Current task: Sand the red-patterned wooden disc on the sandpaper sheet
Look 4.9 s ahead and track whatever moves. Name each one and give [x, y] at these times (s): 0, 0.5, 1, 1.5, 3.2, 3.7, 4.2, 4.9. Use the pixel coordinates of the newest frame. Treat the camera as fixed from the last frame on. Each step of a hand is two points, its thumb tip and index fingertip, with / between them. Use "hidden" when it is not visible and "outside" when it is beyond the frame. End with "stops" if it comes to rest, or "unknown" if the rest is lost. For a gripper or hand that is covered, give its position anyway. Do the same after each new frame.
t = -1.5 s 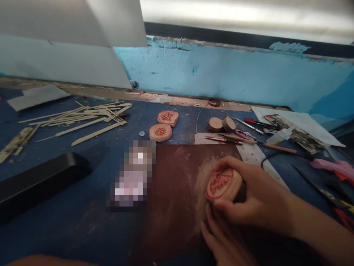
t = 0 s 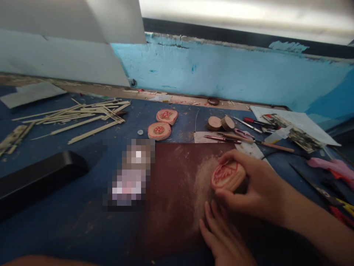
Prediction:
red-patterned wooden disc: [228, 177] [218, 203] [219, 197] [234, 166] [222, 186] [215, 196] [226, 175] [213, 206]
left hand: [239, 237]/[226, 215] [237, 229]/[229, 215] unknown
right hand: [221, 191]/[219, 170] [221, 203]/[214, 182] [223, 198]/[217, 184] [226, 180]/[224, 171] [217, 199]/[209, 166] [217, 205]/[205, 168] [222, 184]/[215, 171] [216, 212]/[200, 192]

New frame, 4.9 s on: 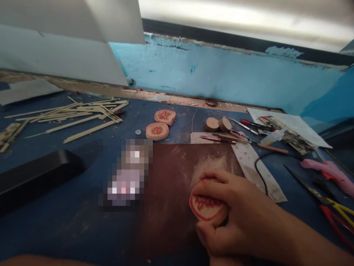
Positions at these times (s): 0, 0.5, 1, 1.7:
red-patterned wooden disc: [209, 205] [219, 180] [227, 171] [210, 212]
left hand: [242, 232]/[228, 213] [233, 233]/[221, 214] [235, 231]/[222, 213] [249, 228]/[232, 191]
right hand: [212, 210]/[196, 191] [216, 190]/[206, 178] [224, 178]/[214, 171] [214, 208]/[202, 197]

